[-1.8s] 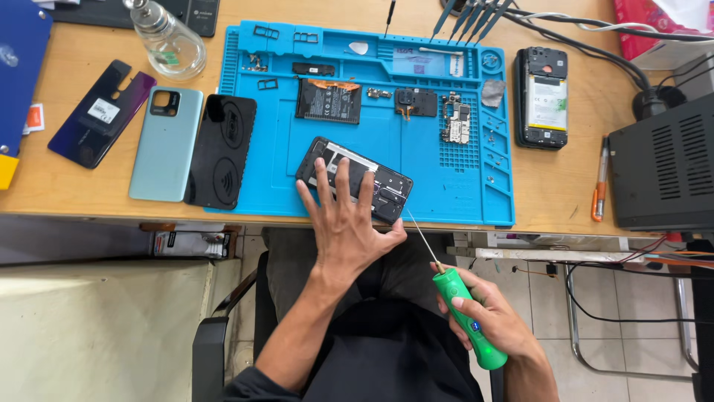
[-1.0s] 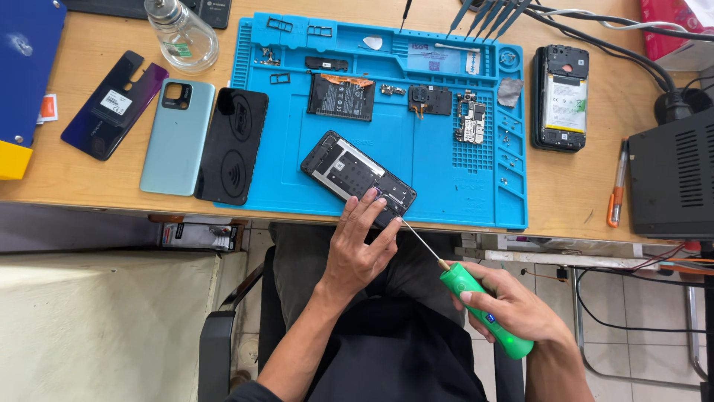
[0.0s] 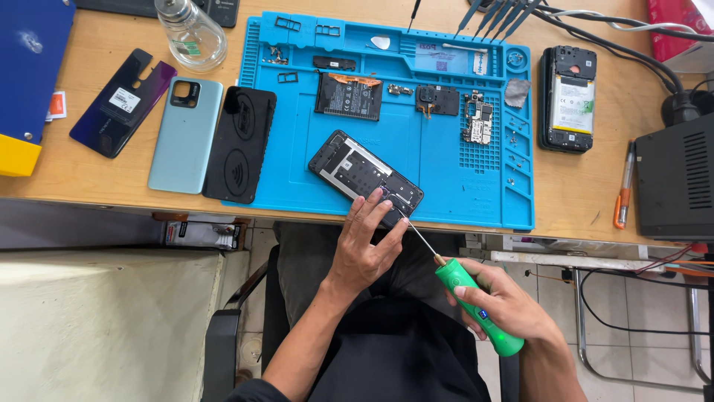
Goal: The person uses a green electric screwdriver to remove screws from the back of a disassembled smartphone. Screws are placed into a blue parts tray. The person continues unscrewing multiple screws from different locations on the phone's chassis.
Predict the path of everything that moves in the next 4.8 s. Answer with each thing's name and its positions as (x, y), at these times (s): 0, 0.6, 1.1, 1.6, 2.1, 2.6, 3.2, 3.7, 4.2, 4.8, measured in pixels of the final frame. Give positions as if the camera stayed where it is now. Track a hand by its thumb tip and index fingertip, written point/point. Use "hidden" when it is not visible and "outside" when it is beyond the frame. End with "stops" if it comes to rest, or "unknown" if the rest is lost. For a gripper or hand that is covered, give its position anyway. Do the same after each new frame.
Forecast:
green electric screwdriver: (474, 301) (464, 296) (454, 299) (449, 308) (464, 307) (467, 310) (457, 317) (451, 319) (438, 303) (444, 303)
black disassembled phone chassis: (366, 179) (364, 178) (366, 178) (364, 179) (363, 181) (366, 179) (366, 179) (367, 179) (368, 187) (366, 195)
left hand: (398, 230)/(407, 221) (400, 230)/(402, 220) (399, 233)/(385, 223) (383, 233)/(374, 225) (408, 240)/(391, 208) (405, 224)/(418, 210) (408, 225)/(421, 212) (411, 237)/(405, 194) (416, 252)/(403, 181) (419, 248)/(414, 189)
right hand: (454, 289)/(435, 267) (443, 284)/(423, 258) (434, 285)/(417, 260) (429, 297)/(410, 270) (449, 292)/(429, 262) (454, 290)/(433, 262) (449, 289)/(421, 268) (445, 290)/(419, 268) (435, 275)/(408, 260) (447, 273)/(412, 256)

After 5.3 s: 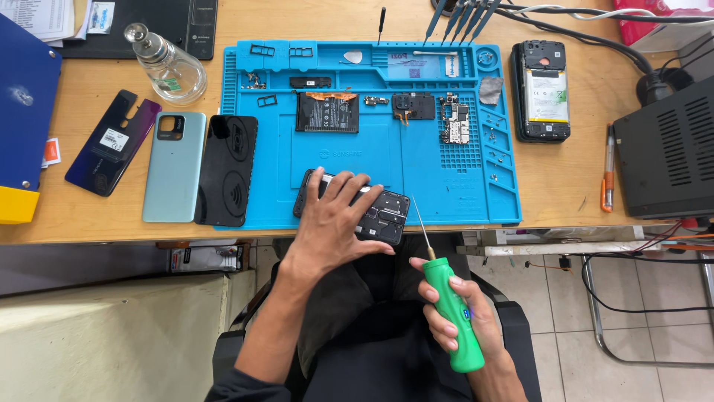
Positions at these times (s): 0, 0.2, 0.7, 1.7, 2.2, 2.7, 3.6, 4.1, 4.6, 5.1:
green electric screwdriver: (450, 308) (439, 306) (444, 293) (437, 301) (435, 304) (444, 296) (443, 306) (446, 301) (441, 304) (446, 300)
black disassembled phone chassis: (351, 208) (357, 209) (358, 211) (357, 210) (358, 209) (358, 208) (357, 209) (357, 208) (358, 208) (365, 203)
left hand: (396, 255)/(379, 188) (407, 241)/(391, 187) (408, 240)/(396, 190) (410, 242)/(407, 192) (410, 239)/(412, 196) (410, 239)/(412, 195) (408, 238)/(413, 198) (408, 238)/(411, 198) (409, 238)/(414, 198) (414, 230)/(416, 190)
right hand: (450, 282)/(414, 263) (444, 279)/(402, 262) (447, 265)/(403, 251) (443, 275)/(404, 256) (440, 278)/(406, 257) (449, 268)/(407, 251) (445, 279)/(409, 260) (447, 276)/(411, 258) (439, 279)/(410, 258) (446, 274)/(414, 255)

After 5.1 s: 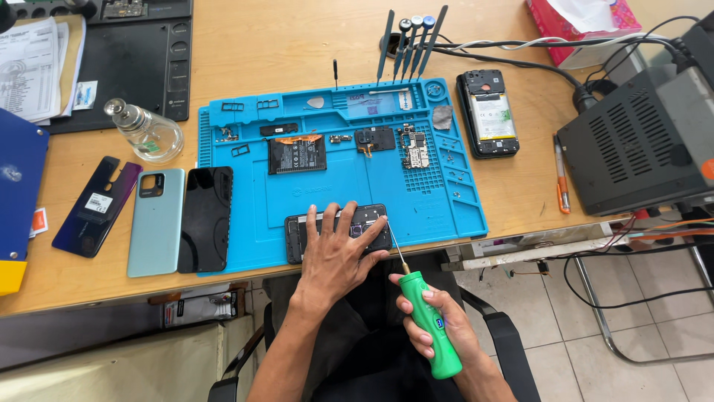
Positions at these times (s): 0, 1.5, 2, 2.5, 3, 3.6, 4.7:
green electric screwdriver: (427, 318) (436, 317) (424, 302) (422, 298) (423, 291) (427, 292) (431, 294)
right hand: (423, 293)/(393, 278) (433, 292)/(399, 278) (420, 278)/(395, 262) (419, 271)/(389, 262) (418, 265)/(389, 256) (421, 265)/(389, 257) (429, 268)/(393, 260)

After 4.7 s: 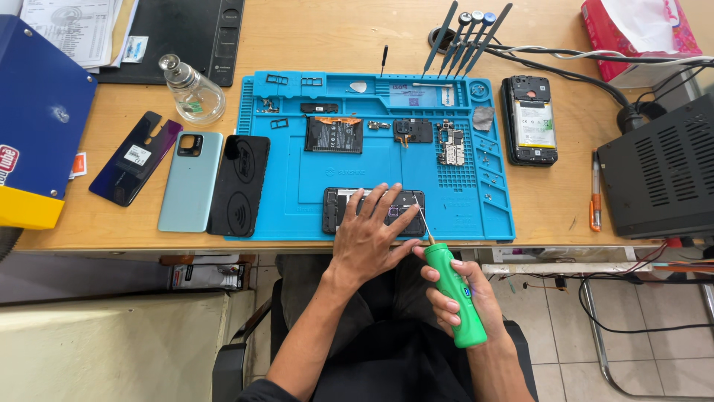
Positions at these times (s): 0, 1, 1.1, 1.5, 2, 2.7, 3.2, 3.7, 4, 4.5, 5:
green electric screwdriver: (452, 289) (467, 313) (459, 321) (437, 329) (434, 330) (428, 330) (424, 319) (422, 323) (422, 314) (421, 316) (422, 327)
black disassembled phone chassis: (374, 212) (353, 217) (351, 217) (343, 213) (363, 206) (376, 201) stops
left hand: (418, 239)/(416, 206) (394, 252)/(376, 217) (388, 257)/(376, 227) (361, 264)/(372, 237) (389, 254)/(379, 236) (401, 250)/(403, 226) stops
right hand: (454, 263)/(418, 250) (469, 287)/(433, 268) (456, 295)/(419, 279) (426, 305)/(397, 287) (425, 305)/(403, 282) (421, 303)/(399, 282) (420, 294)/(421, 275) (418, 297)/(421, 281) (417, 288)/(420, 274) (416, 290)/(421, 275) (416, 302)/(420, 285)

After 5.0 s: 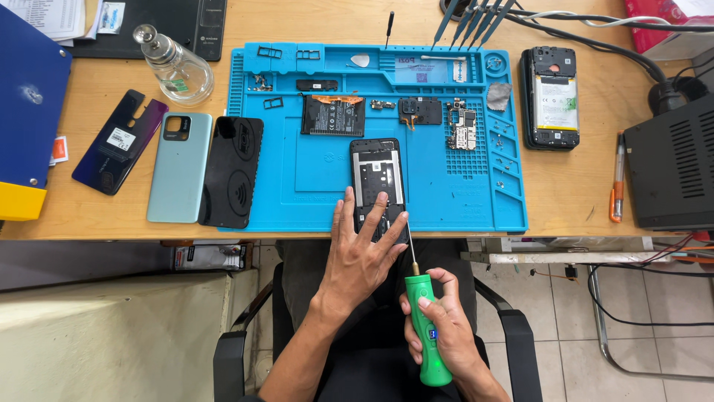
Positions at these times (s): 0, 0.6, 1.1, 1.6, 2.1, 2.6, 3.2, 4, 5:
green electric screwdriver: (426, 324) (426, 323) (427, 324) (427, 319) (428, 307) (426, 303) (428, 298) (431, 290) (433, 277)
right hand: (420, 299)/(425, 280) (420, 298)/(426, 279) (420, 300)/(426, 280) (419, 295)/(426, 275) (421, 282)/(425, 265) (420, 277)/(423, 260) (422, 272)/(425, 257) (425, 263)/(427, 248) (427, 250)/(427, 237)

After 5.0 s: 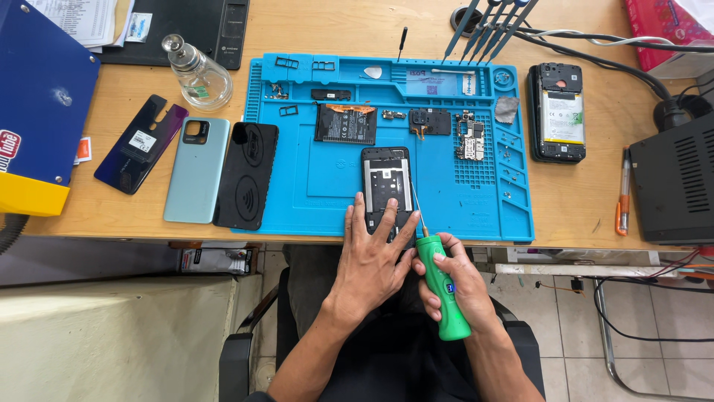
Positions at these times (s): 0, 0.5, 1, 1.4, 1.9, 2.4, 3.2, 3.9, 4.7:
green electric screwdriver: (441, 283) (448, 278) (470, 334) (472, 346) (422, 299) (391, 324) (363, 322) (381, 310) (382, 317)
metal tweezers: (460, 30) (460, 30) (460, 30) (460, 30) (460, 30) (460, 30) (420, 220) (427, 278) (447, 281)
left hand: (416, 251)/(419, 213) (421, 248)/(407, 203) (383, 241)/(402, 204) (406, 269)/(411, 263) (428, 297)/(413, 241) (404, 307)/(400, 276) (377, 307)/(376, 275) (398, 320)/(396, 280) (399, 324)/(397, 286)
right hand: (435, 255)/(434, 243) (445, 251)/(443, 236) (465, 315)/(465, 290) (452, 340)/(450, 311) (423, 318)/(430, 258) (443, 35)/(459, 29) (473, 185)/(445, 164) (439, 285)/(432, 266) (453, 289)/(447, 270)

